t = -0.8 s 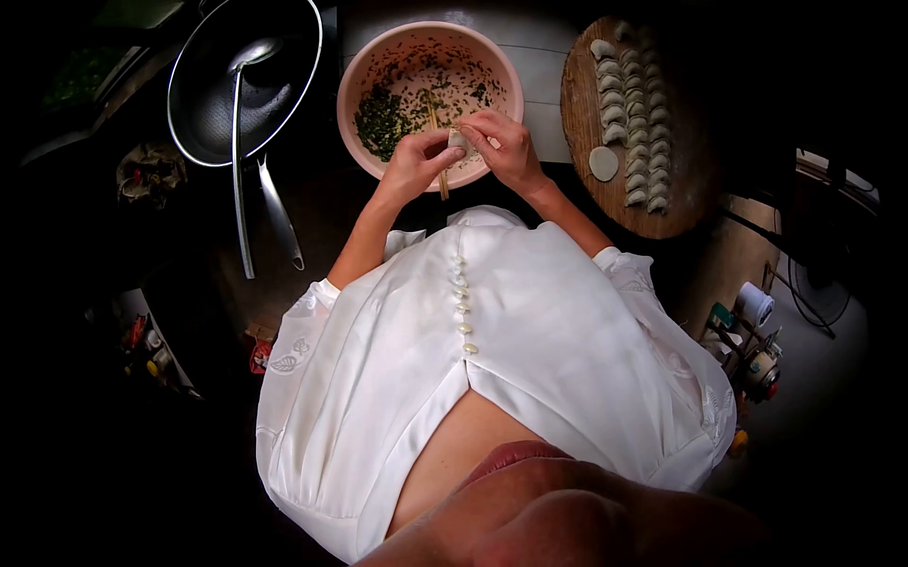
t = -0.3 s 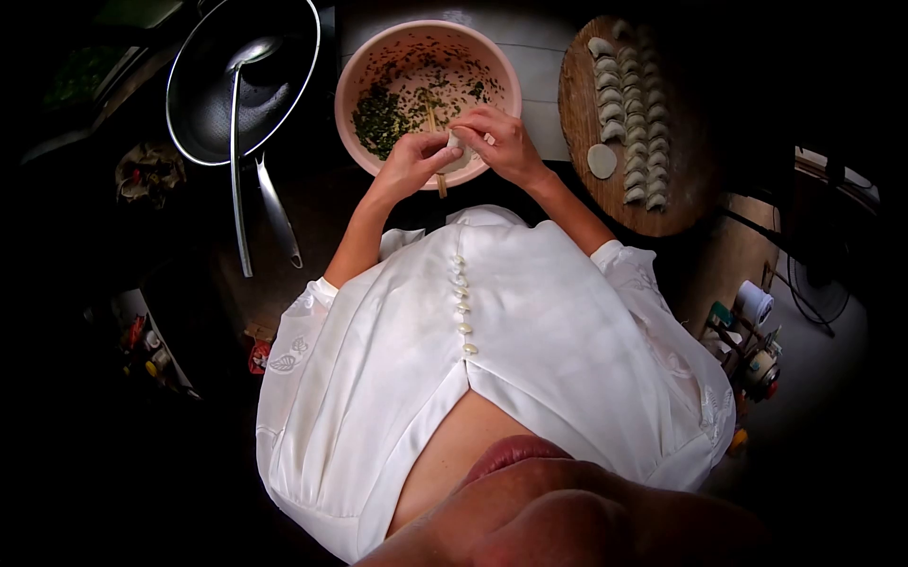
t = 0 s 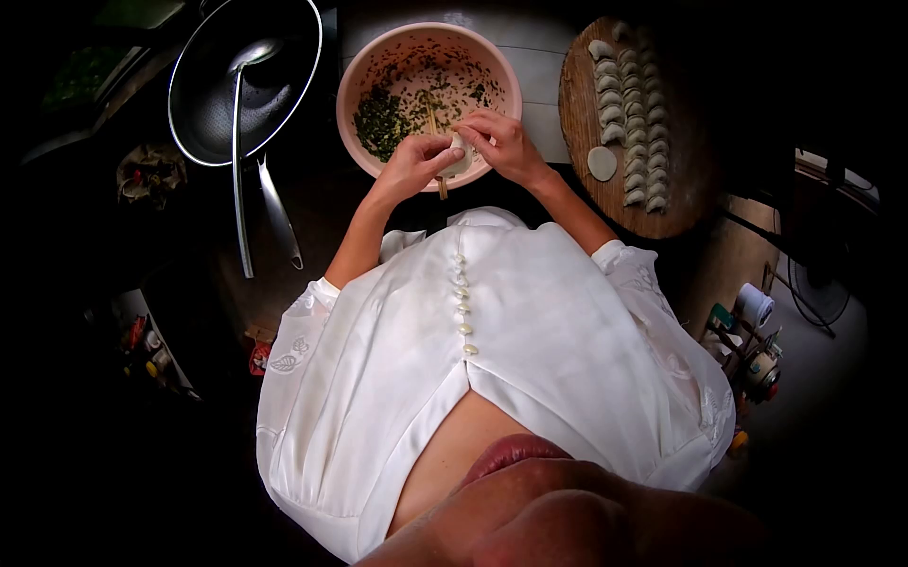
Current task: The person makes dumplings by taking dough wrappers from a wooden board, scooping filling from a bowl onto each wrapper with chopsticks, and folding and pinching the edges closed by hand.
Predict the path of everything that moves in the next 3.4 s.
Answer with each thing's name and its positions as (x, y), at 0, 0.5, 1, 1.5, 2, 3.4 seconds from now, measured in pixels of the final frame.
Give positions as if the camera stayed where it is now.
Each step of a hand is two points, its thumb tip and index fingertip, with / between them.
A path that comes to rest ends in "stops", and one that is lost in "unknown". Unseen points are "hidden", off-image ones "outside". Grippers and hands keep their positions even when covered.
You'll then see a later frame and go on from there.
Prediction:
left hand: (457, 153)/(458, 153) (463, 154)/(462, 153) (459, 156)/(457, 156) (460, 149)/(446, 162) (460, 147)/(458, 150) (471, 146)/(468, 136)
right hand: (463, 133)/(461, 129) (467, 134)/(465, 132) (468, 138)/(469, 135) (470, 138)/(471, 138) (471, 140)/(471, 139) (483, 137)/(485, 139)

